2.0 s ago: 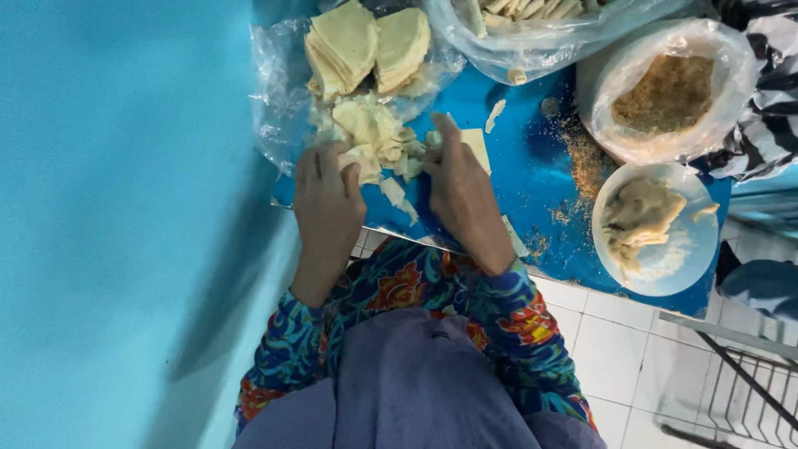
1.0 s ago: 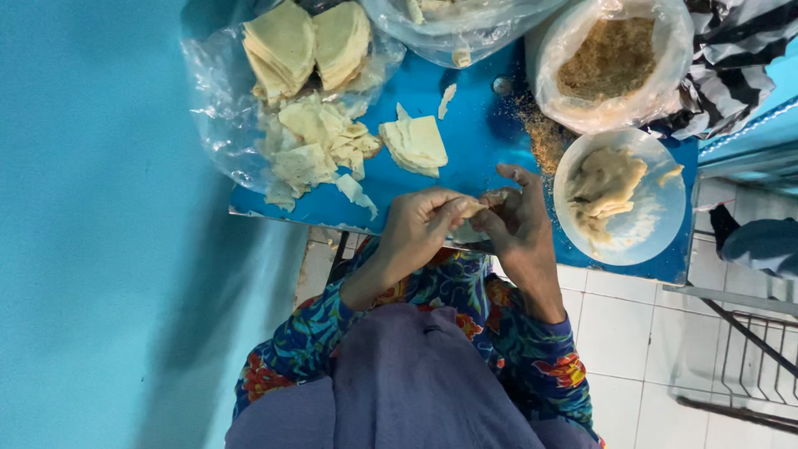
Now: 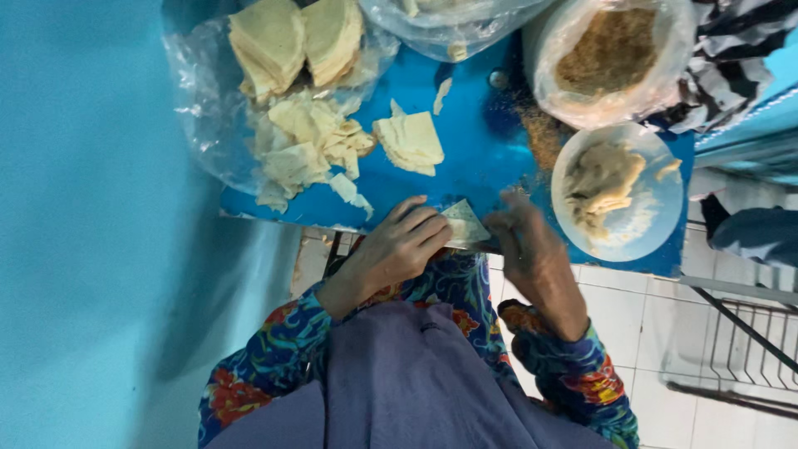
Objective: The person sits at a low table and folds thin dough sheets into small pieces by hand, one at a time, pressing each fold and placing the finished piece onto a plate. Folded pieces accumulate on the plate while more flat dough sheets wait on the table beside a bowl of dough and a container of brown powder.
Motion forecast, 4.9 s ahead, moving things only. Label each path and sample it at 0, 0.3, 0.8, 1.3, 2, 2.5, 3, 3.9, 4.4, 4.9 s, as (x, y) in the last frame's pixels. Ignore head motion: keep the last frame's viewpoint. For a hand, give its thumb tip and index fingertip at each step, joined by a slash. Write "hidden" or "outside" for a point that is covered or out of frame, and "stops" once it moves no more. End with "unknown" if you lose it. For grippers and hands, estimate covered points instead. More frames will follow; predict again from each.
left hand: (438, 239)/(448, 230) (437, 236)/(445, 229) (445, 237)/(445, 231) (444, 228)/(435, 219) (446, 227)/(441, 223) (447, 242)/(457, 225) (449, 238)/(457, 227) (451, 228)/(459, 223) (453, 239)/(456, 238) (462, 219)/(458, 215)
right hand: (495, 228)/(505, 194) (617, 86)/(633, 65) (572, 62)/(612, 17) (475, 211)/(491, 182) (492, 237)/(510, 207) (498, 233)/(504, 206) (476, 242)/(482, 204) (481, 252)/(483, 208) (474, 229)/(473, 196) (471, 228)/(476, 189)

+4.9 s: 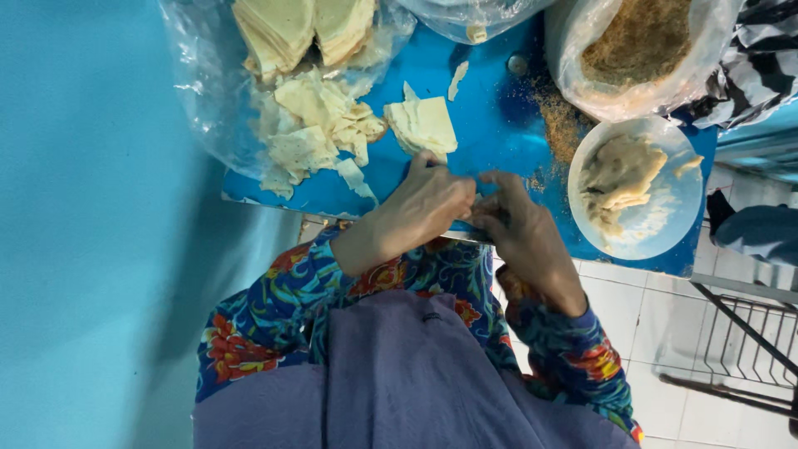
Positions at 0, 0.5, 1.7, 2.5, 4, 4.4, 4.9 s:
thin triangular dough sheet: hidden hidden hidden hidden (423, 121) (425, 125) (459, 135)
left hand: (467, 209)/(464, 205) (451, 218)/(452, 218) (449, 229)/(447, 230) (444, 214)/(458, 193) (402, 170)/(420, 151) (405, 175)/(417, 130) (438, 155)/(425, 117)
right hand: (477, 219)/(484, 179) (475, 227)/(486, 198) (484, 235)/(475, 219) (499, 218)/(502, 177) (499, 91)/(523, 20) (441, 119)/(453, 67) (488, 116)/(494, 74)

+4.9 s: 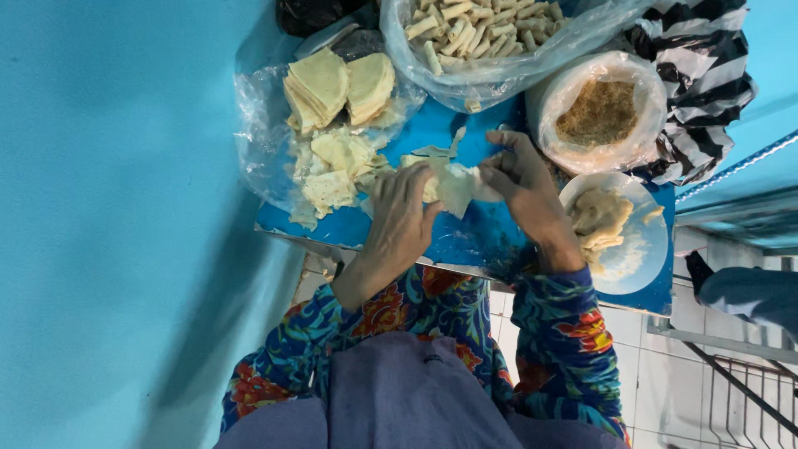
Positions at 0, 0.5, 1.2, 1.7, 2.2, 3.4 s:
thin triangular dough sheet: (459, 187) (465, 220) (457, 235) (464, 237) stops
speckled torn dough scrap: (328, 191) (328, 191) (328, 191) (317, 187) (390, 211) (467, 251)
left hand: (440, 204)/(430, 171) (459, 207)/(458, 199) (417, 181)/(407, 166) (330, 189)/(334, 176) (373, 207)/(372, 202) (461, 233)/(459, 241)
right hand: (484, 172)/(488, 138) (478, 215)/(479, 172) (470, 257)/(457, 223) (527, 250)/(531, 216) (514, 247)/(527, 206) (492, 241)/(501, 207)

